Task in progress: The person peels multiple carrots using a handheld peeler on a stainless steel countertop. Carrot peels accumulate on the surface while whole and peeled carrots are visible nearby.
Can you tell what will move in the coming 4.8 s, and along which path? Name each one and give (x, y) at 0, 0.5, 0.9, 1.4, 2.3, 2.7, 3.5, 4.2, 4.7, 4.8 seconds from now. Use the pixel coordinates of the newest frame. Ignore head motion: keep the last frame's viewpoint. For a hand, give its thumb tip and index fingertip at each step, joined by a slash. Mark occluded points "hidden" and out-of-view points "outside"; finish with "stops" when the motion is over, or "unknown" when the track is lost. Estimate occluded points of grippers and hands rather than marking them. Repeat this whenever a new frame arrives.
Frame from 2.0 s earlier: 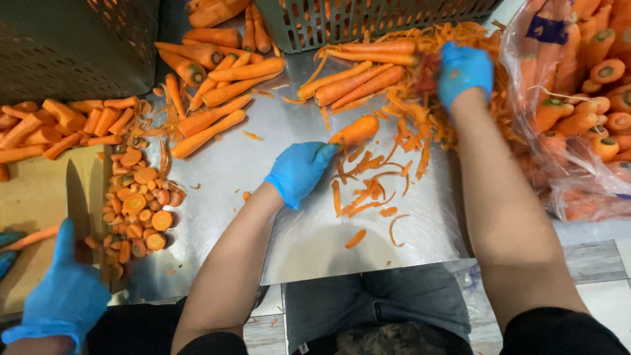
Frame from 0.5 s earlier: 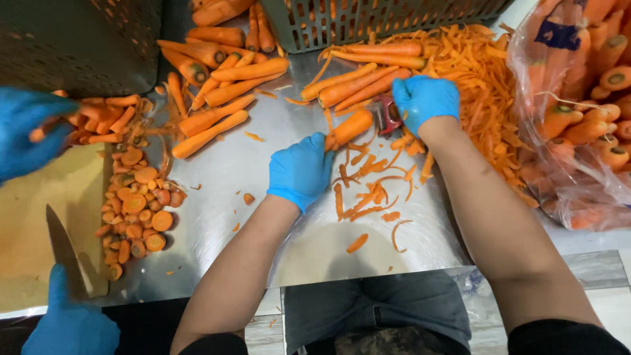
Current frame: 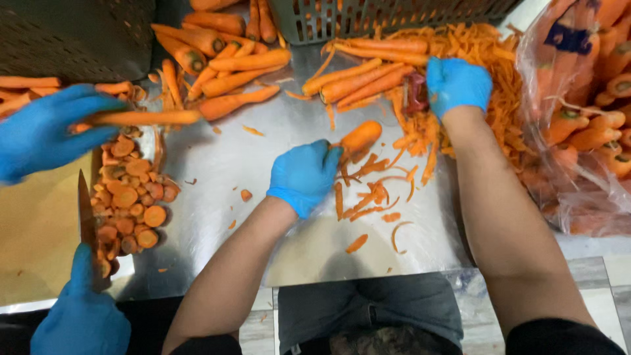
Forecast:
red handheld peeler: (415, 93) (414, 94) (407, 93) (400, 107) (403, 100) (367, 145) (347, 146) (372, 131) (368, 140) (383, 131)
thick carrot with knobbly tip: (357, 139) (358, 139) (350, 133) (354, 136) (356, 147) (349, 121) (338, 141) (351, 144) (348, 150) (357, 144)
left hand: (339, 148)/(326, 158) (335, 145)/(331, 156) (326, 139)/(329, 158) (327, 137)/(330, 162) (328, 140)/(332, 162) (345, 156)/(334, 126) (340, 141)/(341, 138) (347, 165)/(338, 148) (348, 162)/(340, 140) (344, 157)/(342, 138)
right hand: (414, 70)/(417, 80) (428, 58)/(432, 77) (420, 59)/(430, 78) (414, 79)/(409, 88) (417, 68)/(426, 84) (367, 120)/(376, 129) (351, 119)/(361, 130) (374, 109)/(383, 117) (374, 116)/(382, 123) (386, 108)/(390, 117)

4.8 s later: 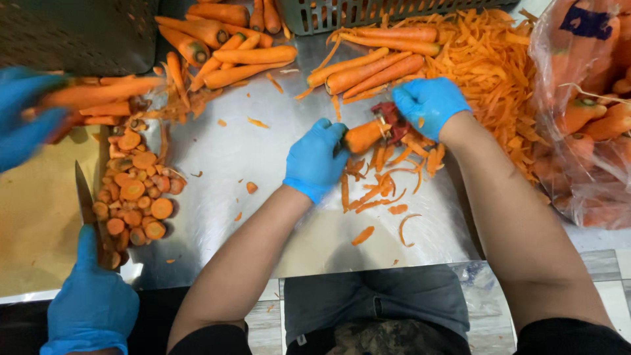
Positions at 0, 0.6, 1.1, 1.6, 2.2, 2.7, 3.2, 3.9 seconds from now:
red handheld peeler: (389, 122) (408, 96) (388, 109) (422, 85) (399, 100) (400, 102) (393, 98) (374, 117)
thick carrot with knobbly tip: (363, 136) (350, 121) (354, 126) (350, 127) (351, 120) (291, 105) (224, 98) (224, 98)
left hand: (350, 149)/(348, 131) (343, 144)/(329, 124) (349, 149)/(333, 138) (345, 148)/(331, 147) (331, 139)/(333, 111) (266, 101)/(265, 99) (314, 121)/(312, 99) (344, 142)/(343, 99)
right hand: (393, 99)/(396, 109) (422, 66)/(422, 87) (384, 79)/(404, 93) (433, 51)/(444, 71) (411, 70)/(424, 88) (412, 73)/(425, 88) (403, 68)/(407, 56) (381, 89)/(384, 58)

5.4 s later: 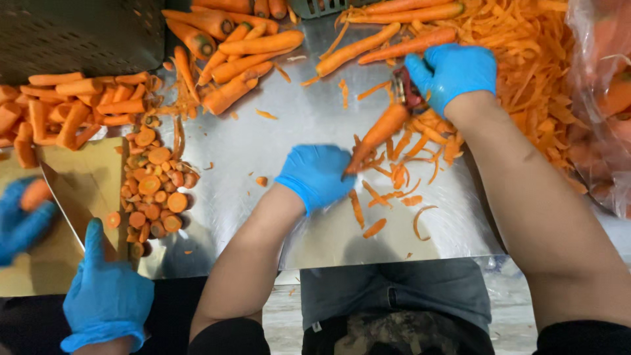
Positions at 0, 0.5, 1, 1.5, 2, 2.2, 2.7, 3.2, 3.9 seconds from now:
red handheld peeler: (408, 89) (383, 116) (377, 133) (389, 109) (430, 81) (378, 124) (373, 125) (360, 126) (401, 82)
thick tapered carrot: (380, 133) (371, 124) (369, 141) (373, 130) (385, 107) (367, 134) (365, 135) (358, 134) (373, 105)
left hand: (358, 173)/(345, 166) (362, 132)/(355, 136) (364, 153)/(358, 152) (359, 147)/(349, 148) (353, 140)/(343, 146) (357, 147)/(347, 147) (358, 140)/(346, 153) (347, 131)/(349, 145) (356, 151)/(340, 149)
right hand: (411, 62)/(433, 77) (396, 91)/(396, 103) (378, 108)/(390, 111) (396, 90)/(411, 96) (439, 41)/(450, 61) (383, 108)/(398, 105) (383, 106)/(398, 106) (374, 96)/(385, 108) (414, 50)/(426, 70)

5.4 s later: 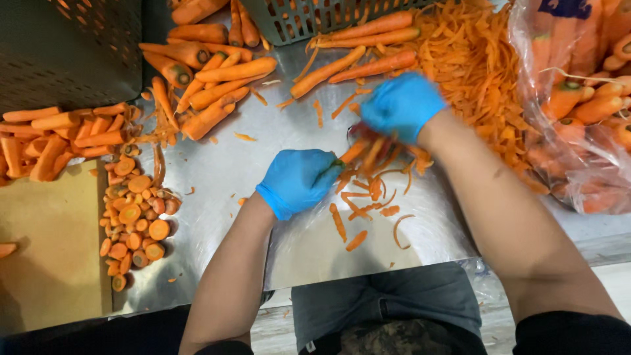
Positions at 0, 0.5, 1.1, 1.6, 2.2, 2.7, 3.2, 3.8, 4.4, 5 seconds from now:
red handheld peeler: (368, 136) (349, 151) (361, 137) (366, 109) (389, 99) (360, 120) (352, 140) (368, 109) (393, 79) (390, 85)
thick tapered carrot: (355, 150) (341, 151) (343, 136) (345, 120) (349, 107) (348, 133) (347, 146) (349, 124) (350, 116) (354, 122)
left hand: (337, 169)/(330, 171) (337, 162)/(330, 170) (335, 147)/(331, 162) (338, 148)/(319, 141) (330, 149)/(320, 148) (345, 154)/(330, 154) (345, 158)/(328, 162) (333, 149)/(322, 167) (321, 137)/(320, 166) (319, 135)/(315, 160)
right hand: (369, 116)/(382, 120) (351, 123)/(369, 130) (361, 110)/(378, 110) (372, 81)/(387, 95) (390, 62)/(399, 81) (364, 86)/(377, 95) (354, 108)/(370, 115) (371, 85)/(383, 101) (400, 51)/(414, 73) (395, 56)/(411, 76)

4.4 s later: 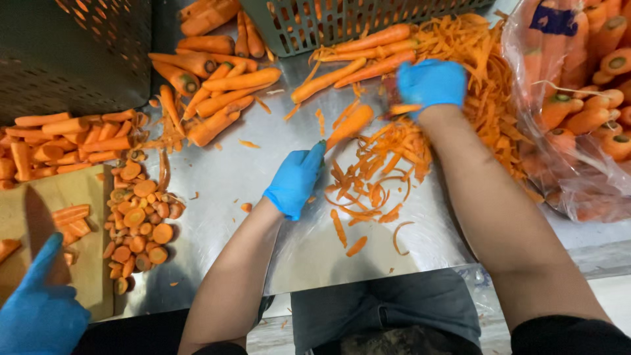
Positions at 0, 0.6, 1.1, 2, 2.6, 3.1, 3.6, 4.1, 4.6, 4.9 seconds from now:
red handheld peeler: (392, 91) (390, 96) (384, 113) (355, 142) (364, 115) (366, 125) (391, 100) (388, 112) (374, 138) (374, 138)
thick carrot with knobbly tip: (217, 124) (217, 124) (217, 124) (217, 124) (217, 124) (217, 124) (217, 124) (217, 124) (175, 144) (185, 147)
thick tapered carrot: (350, 125) (355, 132) (353, 134) (334, 156) (342, 139) (337, 141) (225, 99) (280, 115) (239, 110) (258, 137)
slender reddish carrot: (378, 69) (378, 69) (378, 69) (378, 69) (378, 69) (378, 69) (378, 69) (369, 83) (347, 106) (343, 111)
left hand: (321, 146)/(320, 173) (320, 143)/(315, 168) (327, 153)/(317, 181) (336, 168)/(330, 150) (328, 161)/(328, 157) (329, 154)/(325, 137) (240, 118)/(206, 89) (319, 149)/(322, 125) (250, 123)/(244, 102) (316, 134)/(319, 139)
right hand: (398, 64)/(412, 84) (394, 69)/(409, 88) (393, 85)/(411, 99) (359, 110)/(374, 119) (373, 89)/(381, 112) (372, 95)/(389, 109) (402, 65)/(403, 51) (397, 83)/(402, 62) (375, 104)/(374, 74) (369, 112)/(367, 87)

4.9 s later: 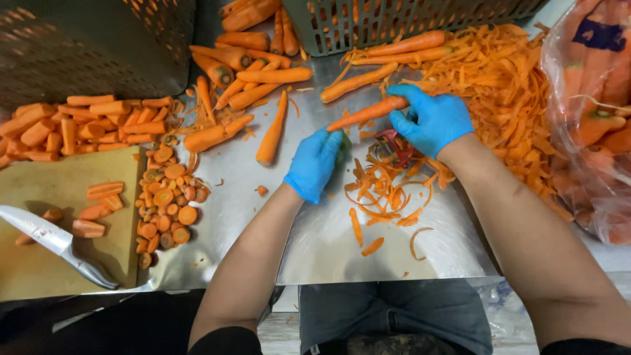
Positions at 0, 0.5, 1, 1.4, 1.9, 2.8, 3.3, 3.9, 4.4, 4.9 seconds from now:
red handheld peeler: (396, 146) (398, 140) (373, 155) (442, 108) (424, 115) (387, 141) (392, 144) (427, 121) (410, 128) (410, 122)
slender reddish carrot: (371, 112) (367, 139) (365, 152) (385, 137) (389, 139) (377, 157) (378, 151) (391, 140) (386, 144) (384, 142)
left hand: (339, 135)/(341, 140) (341, 150)/(344, 154) (363, 152)/(361, 158) (357, 147)/(350, 163) (370, 161)/(351, 171) (370, 175)/(354, 170) (368, 174)/(354, 167) (361, 170)/(356, 167) (371, 172)/(357, 166) (368, 168)/(352, 168)
right hand: (394, 118)/(394, 92) (397, 107)/(407, 111) (381, 119)/(389, 128) (448, 75)/(455, 82) (428, 93)/(434, 101) (391, 119)/(395, 128) (396, 117)/(399, 122) (427, 99)/(426, 112) (410, 100)/(418, 114) (417, 90)/(423, 100)

